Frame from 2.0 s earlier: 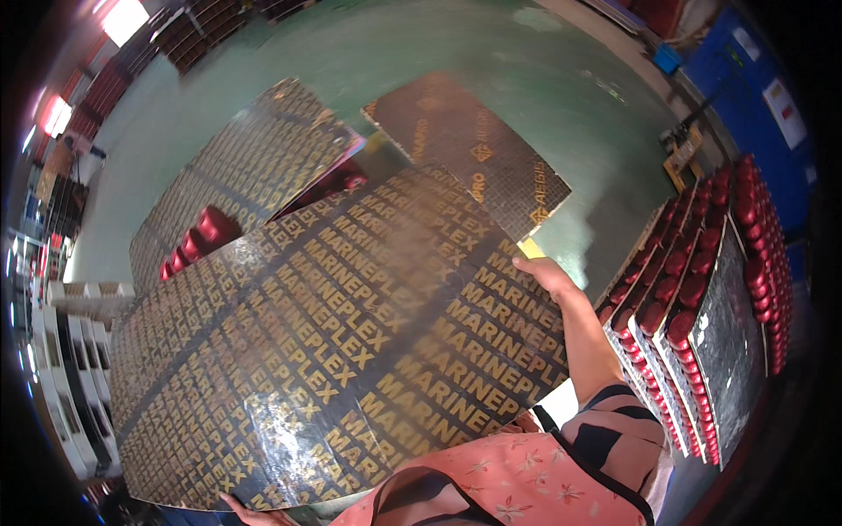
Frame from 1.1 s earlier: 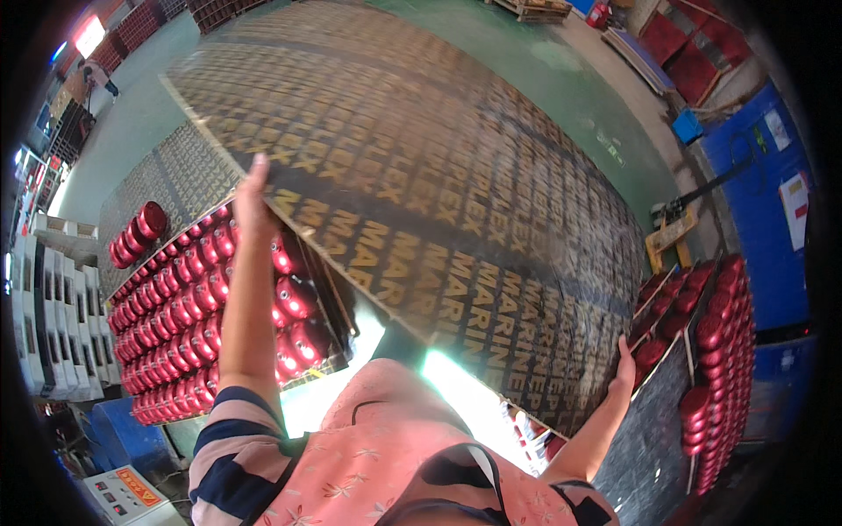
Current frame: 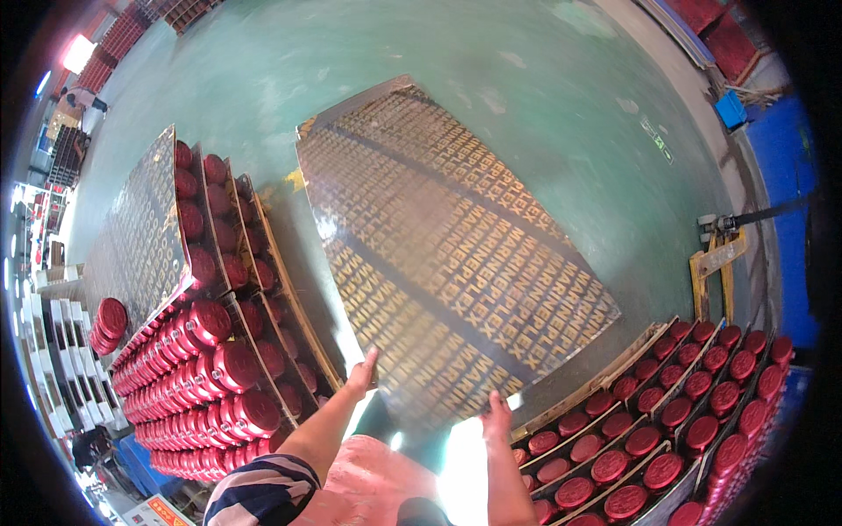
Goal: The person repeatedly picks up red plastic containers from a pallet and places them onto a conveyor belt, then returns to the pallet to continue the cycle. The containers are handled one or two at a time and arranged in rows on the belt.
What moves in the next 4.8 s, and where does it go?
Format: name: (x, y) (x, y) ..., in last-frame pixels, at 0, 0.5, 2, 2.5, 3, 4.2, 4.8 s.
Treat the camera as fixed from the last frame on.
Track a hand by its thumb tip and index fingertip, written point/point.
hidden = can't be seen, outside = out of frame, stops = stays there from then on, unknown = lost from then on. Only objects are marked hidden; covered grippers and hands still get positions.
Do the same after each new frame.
MARINEPLEX printed plywood sheet: (441, 250) (439, 247) (434, 234) stops
pair of red containers: (103, 337) (103, 337) (103, 337) (103, 337) (103, 337) (111, 355) (118, 414)
pair of red containers: (112, 320) (112, 320) (112, 320) (112, 320) (112, 320) (113, 348) (124, 416)
left hand: (376, 349)/(378, 363) (385, 349)/(385, 358) (305, 520)/(307, 510) (226, 508)/(226, 501) (199, 504)/(200, 500) (115, 340)/(112, 329) (119, 412)/(115, 409)
right hand: (494, 400)/(493, 402) (490, 385)/(487, 388) (313, 471)/(312, 457) (170, 407)/(160, 387) (120, 307)/(117, 292) (115, 332)/(113, 318) (139, 416)/(132, 405)

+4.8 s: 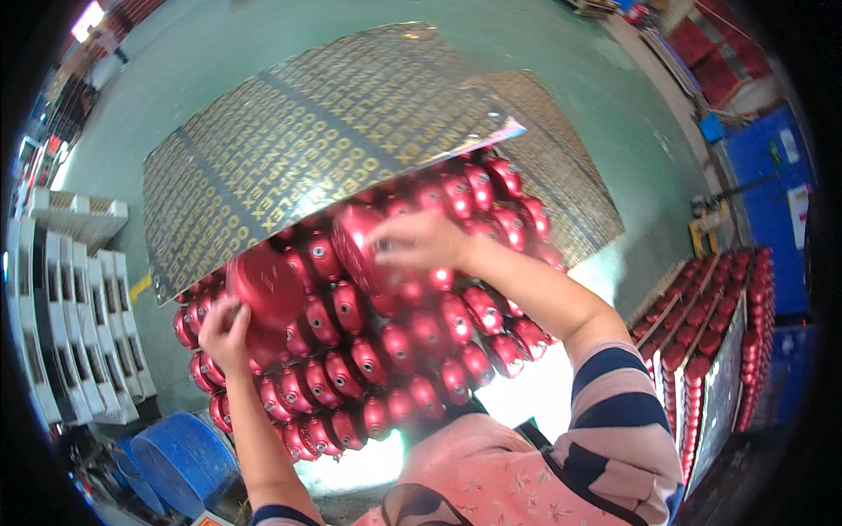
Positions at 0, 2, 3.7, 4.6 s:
pair of red containers: (263, 300) outside hidden hidden
pair of red containers: (371, 252) outside hidden hidden
left hand: (245, 308)/(237, 302) outside (462, 453)/(442, 447) (454, 411)/(449, 399)
right hand: (386, 260)/(375, 242) outside (526, 371)/(522, 355) (507, 382)/(501, 371)

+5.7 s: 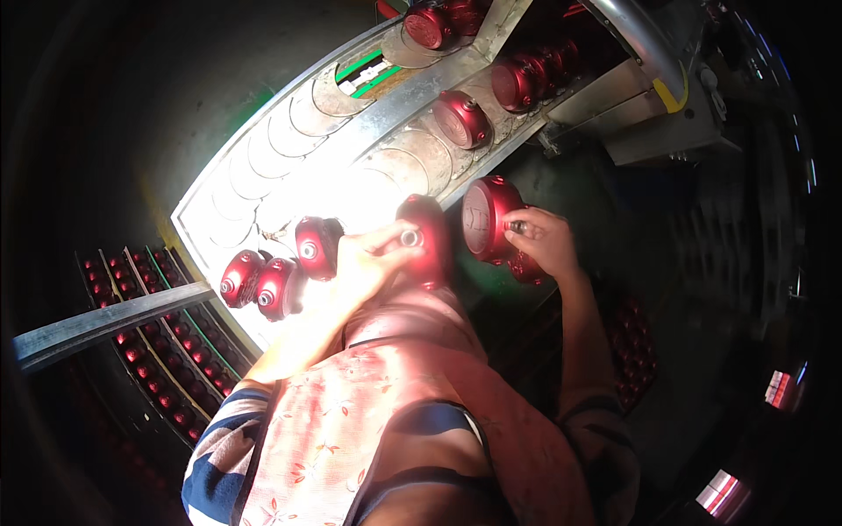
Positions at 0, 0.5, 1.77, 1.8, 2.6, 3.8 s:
pair of red containers: (421, 243) (404, 201) hidden hidden hidden hidden
pair of red containers: (500, 226) (461, 159) hidden hidden hidden hidden
pair of red containers: hidden hidden hidden hidden (516, 390) (473, 420)
left hand: (416, 252)/(414, 229) (403, 192)/(391, 178) (195, 101)/(197, 94) (213, 93)/(217, 85) (512, 399)/(515, 402) (456, 424)/(463, 426)
right hand: (507, 233)/(504, 219) (448, 157)/(436, 144) (500, 321)/(513, 312) (490, 327)/(500, 319) (448, 446)/(454, 450) (436, 443)/(445, 442)

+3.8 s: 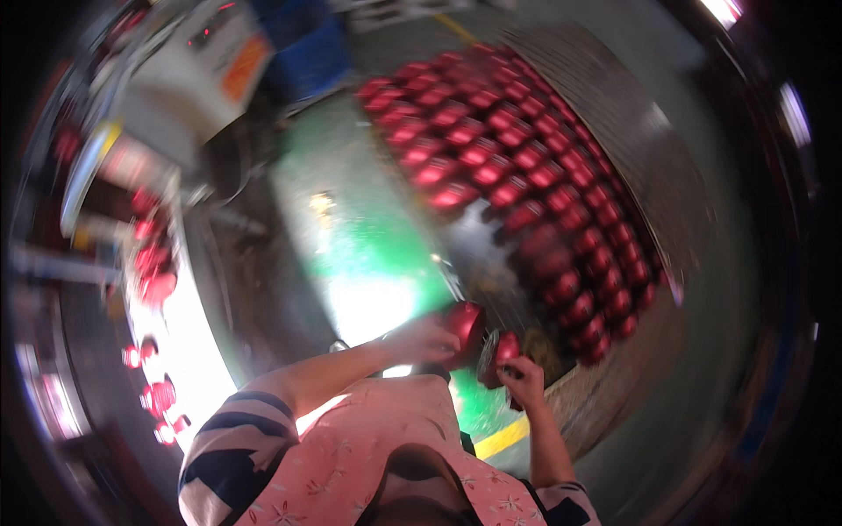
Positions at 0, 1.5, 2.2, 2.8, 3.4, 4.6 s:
pair of red containers: (454, 333) (187, 330) hidden hidden hidden hidden
pair of red containers: (503, 362) (171, 276) hidden hidden hidden hidden
pair of red containers: hidden hidden hidden (449, 145) (449, 155) (212, 456)
pair of red containers: hidden hidden hidden (477, 180) (474, 185) (182, 347)
left hand: (447, 357)/(456, 348) (180, 345)/(176, 343) (309, 290)/(312, 278) (457, 122)/(459, 116) (452, 161)/(460, 154) (207, 466)/(201, 464)
right hand: (499, 374)/(502, 362) (145, 269)/(139, 268) (438, 311)/(455, 287) (476, 194)/(481, 179) (464, 186)/(468, 174) (182, 341)/(172, 346)

